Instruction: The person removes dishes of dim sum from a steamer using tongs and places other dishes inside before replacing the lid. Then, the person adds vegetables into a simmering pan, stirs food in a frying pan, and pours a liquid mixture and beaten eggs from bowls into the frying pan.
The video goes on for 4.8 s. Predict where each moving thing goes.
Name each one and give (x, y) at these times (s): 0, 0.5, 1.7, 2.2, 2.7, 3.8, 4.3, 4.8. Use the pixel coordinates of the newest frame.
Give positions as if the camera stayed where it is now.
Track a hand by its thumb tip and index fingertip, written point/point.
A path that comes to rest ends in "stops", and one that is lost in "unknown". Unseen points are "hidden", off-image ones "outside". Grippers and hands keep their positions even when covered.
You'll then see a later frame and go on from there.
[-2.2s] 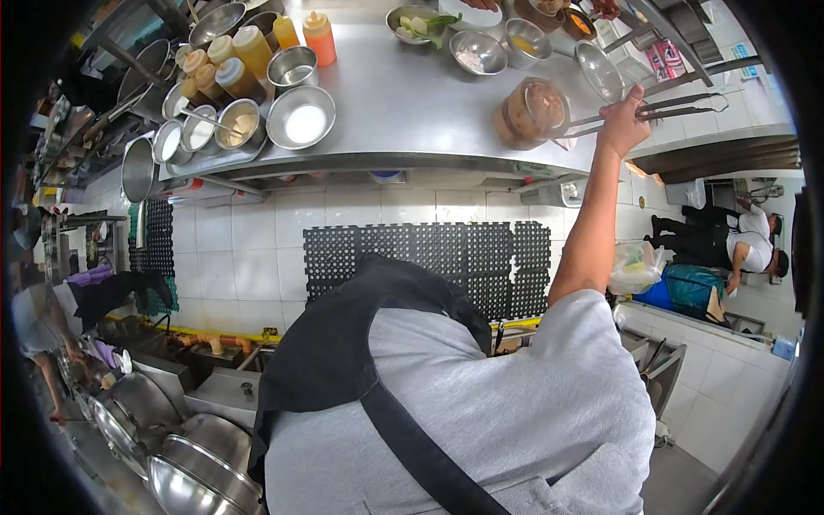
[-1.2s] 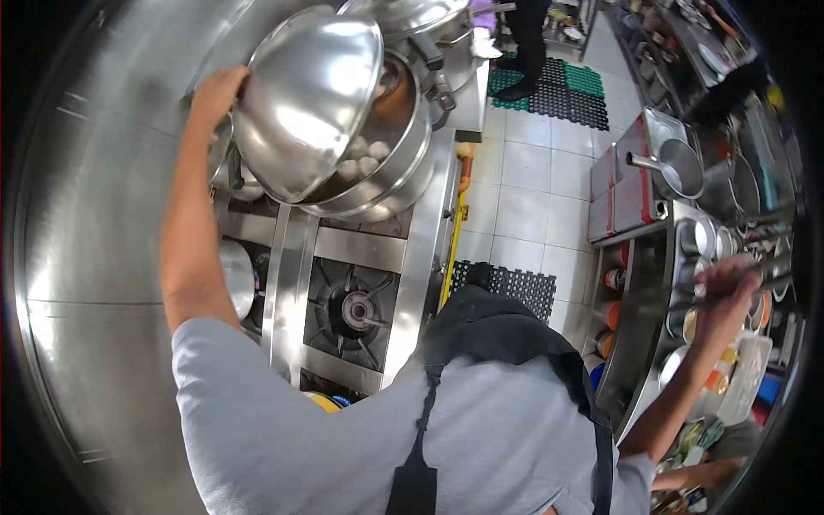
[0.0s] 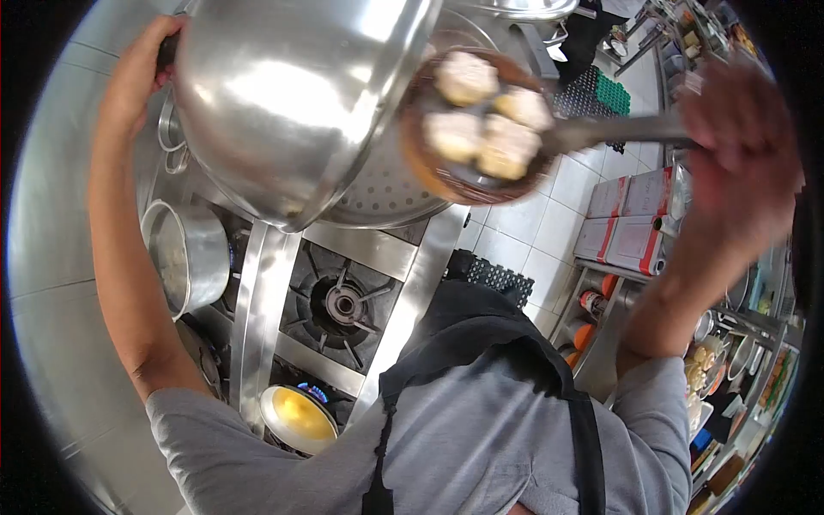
metal tongs: (657, 130) (726, 384) outside outside outside outside outside (703, 467)
domed steel steamer lid: (296, 97) (434, 119) (438, 142) (438, 142) (438, 142) (438, 142) (438, 142) (380, 100)
bamboo basket of four large siu mai: (479, 125) (650, 314) (631, 467) (617, 491) (630, 497) (618, 499) (614, 481) (651, 407)
left hand: (172, 24)/(188, 36) outside (646, 460)/(659, 458) (626, 500)/(640, 501) (599, 489)/(602, 507) (631, 482)/(673, 455) (663, 451)/(689, 431) (353, 14)/outside

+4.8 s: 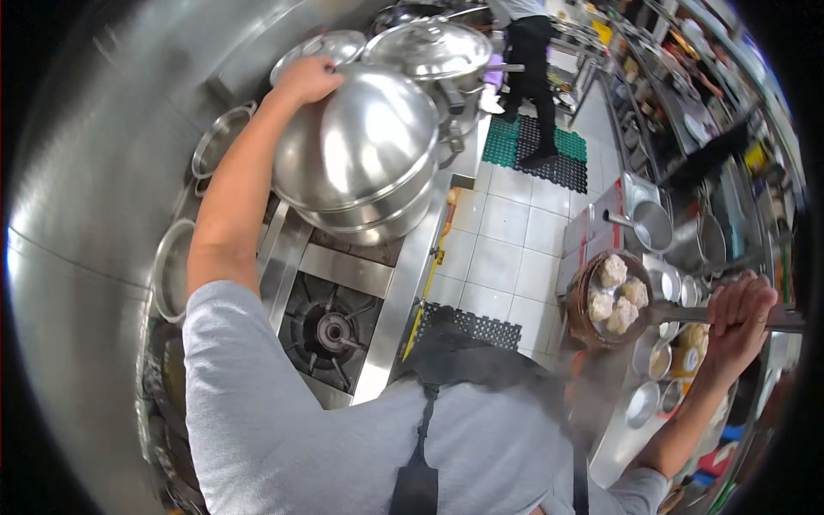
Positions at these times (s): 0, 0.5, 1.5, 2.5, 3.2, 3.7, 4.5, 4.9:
metal tongs: (711, 315) (524, 59) (433, 46) hidden (380, 72) (390, 39) (404, 65) (349, 68)
domed steel steamer lid: (354, 135) (285, 120) (264, 134) hidden (254, 151) (254, 156) (258, 147) (256, 156)
bamboo basket of four large siu mai: (612, 297) (442, 106) (372, 180) stops
bamboo basket of four small dumplings: hidden (377, 106) (366, 94) hidden (334, 116) (326, 78) (356, 108) (348, 111)
left hand: (337, 80)/(332, 67) (220, 76)/(230, 70) (209, 87)/(215, 74) unknown
right hand: (772, 298)/(743, 315) outside/(544, 4) (418, 24)/(412, 56) unknown

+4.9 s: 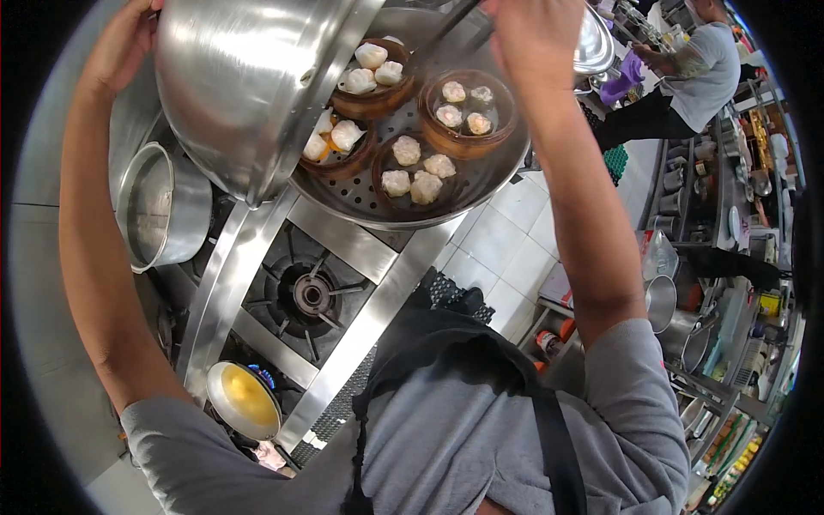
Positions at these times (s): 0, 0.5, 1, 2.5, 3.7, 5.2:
metal tongs: (470, 19) (395, 49) (386, 70) (400, 82) (394, 47) (485, 7)
domed steel steamer lid: (255, 88) (268, 98) (262, 104) (255, 102) (250, 100) (267, 92)
bamboo basket of white har gow: (373, 75) (378, 83) (347, 135) (346, 130) (331, 133) (331, 133)
bamboo basket of white har gow: hidden hidden (381, 66) (381, 66) (381, 66) (404, 62)
left hand: (151, 1)/outside (164, 2)/outside outside outside outside (149, 1)/outside
right hand: outside outside outside/(400, 1) outside/(419, 2) outside unknown

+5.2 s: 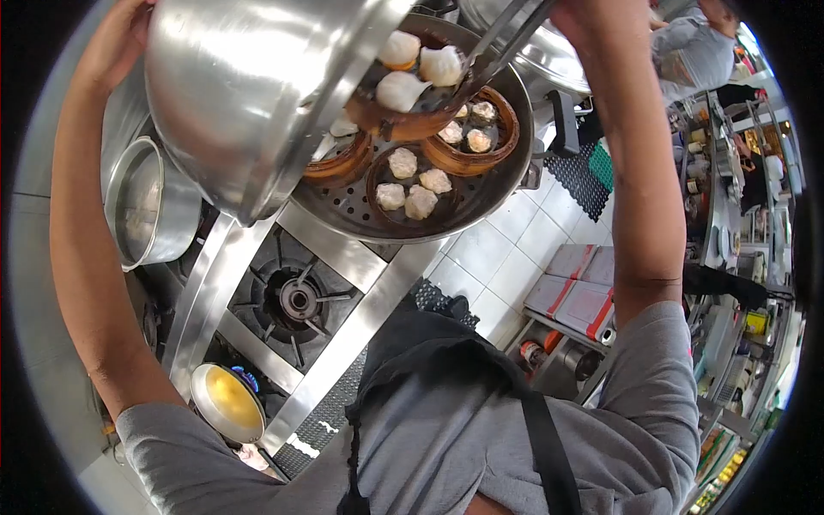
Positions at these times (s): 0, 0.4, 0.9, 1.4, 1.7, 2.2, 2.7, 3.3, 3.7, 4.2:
metal tongs: (509, 32) (512, 63) (737, 279) (619, 410) (590, 472) (690, 433) (678, 373) stops
domed steel steamer lid: (264, 93) (248, 85) (403, 94) (459, 146) stops
bamboo basket of white har gow: (415, 82) (409, 120) hidden hidden hidden hidden hidden hidden hidden hidden
left hand: outside outside outside (578, 346)/(623, 302) (583, 492)/(588, 484) (710, 416)/(706, 412) (685, 377)/(683, 368) (679, 375)/(674, 371) (534, 408)/(526, 404) (499, 429)/(494, 420)

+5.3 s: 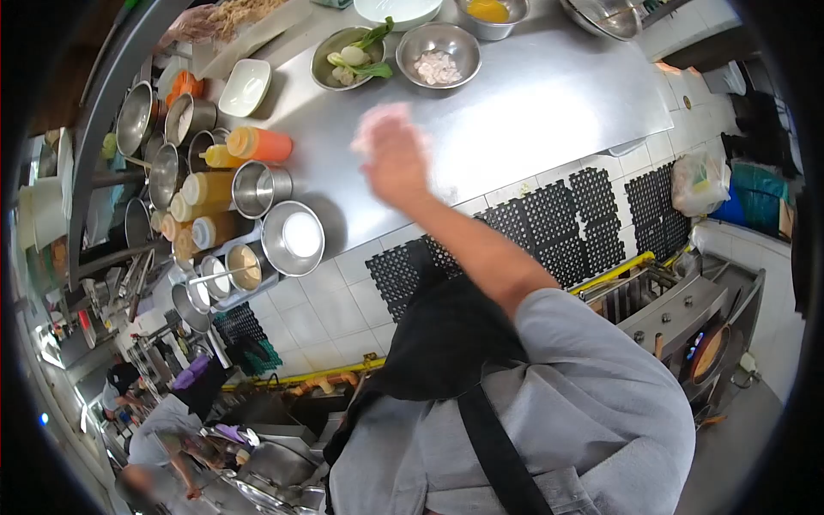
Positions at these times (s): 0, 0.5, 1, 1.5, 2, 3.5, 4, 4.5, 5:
pink wiping cloth: (384, 130) (524, 115) (590, 98) stops
small steel vegetable bowl: (348, 59) (348, 59) (348, 59) (347, 50) (522, 185) (611, 468) (698, 238) (739, 224) (764, 288)
bok choy and vegetable pieces: (357, 58) (357, 58) (357, 58) (349, 51) (494, 168) (562, 458) (552, 451) stops
left hand: (354, 400)/(354, 397) (338, 361)/(340, 358) (338, 149)/(348, 148) (331, 55)/(338, 63) (461, 173)/(459, 176) (621, 455)/(627, 458) (687, 225)/(680, 227) (734, 215)/(729, 212) (767, 283)/(764, 279)
right hand: (373, 165)/(385, 128) (530, 136)/(535, 115) (495, 214)/(493, 195) (557, 363)/(564, 356) (577, 386)/(589, 374) (579, 478)/(579, 487) (662, 392)/(663, 395) (686, 351)/(681, 360) (709, 364)/(705, 372)

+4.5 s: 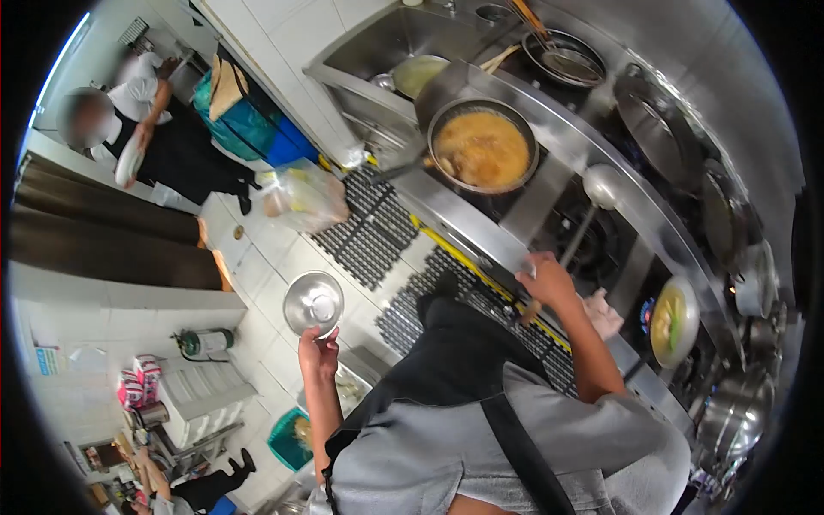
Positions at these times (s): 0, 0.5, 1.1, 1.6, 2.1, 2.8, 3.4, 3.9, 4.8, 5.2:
small steel vegetable bowl: (313, 304) (320, 102) (363, 78) hidden hidden hidden hidden hidden hidden hidden
left hand: (315, 329)/(317, 324) (309, 113)/(310, 112) (352, 72)/(353, 71) (428, 21)/(431, 19) (595, 415)/(606, 411) outside (575, 512)/(571, 506) (630, 493)/(626, 488) (617, 510)/(617, 501) outside/(629, 506)
right hand: (521, 280)/(532, 260) (514, 207)/(526, 192) (419, 349)/(428, 363) (403, 401)/(407, 410) outside outside outside outside outside outside

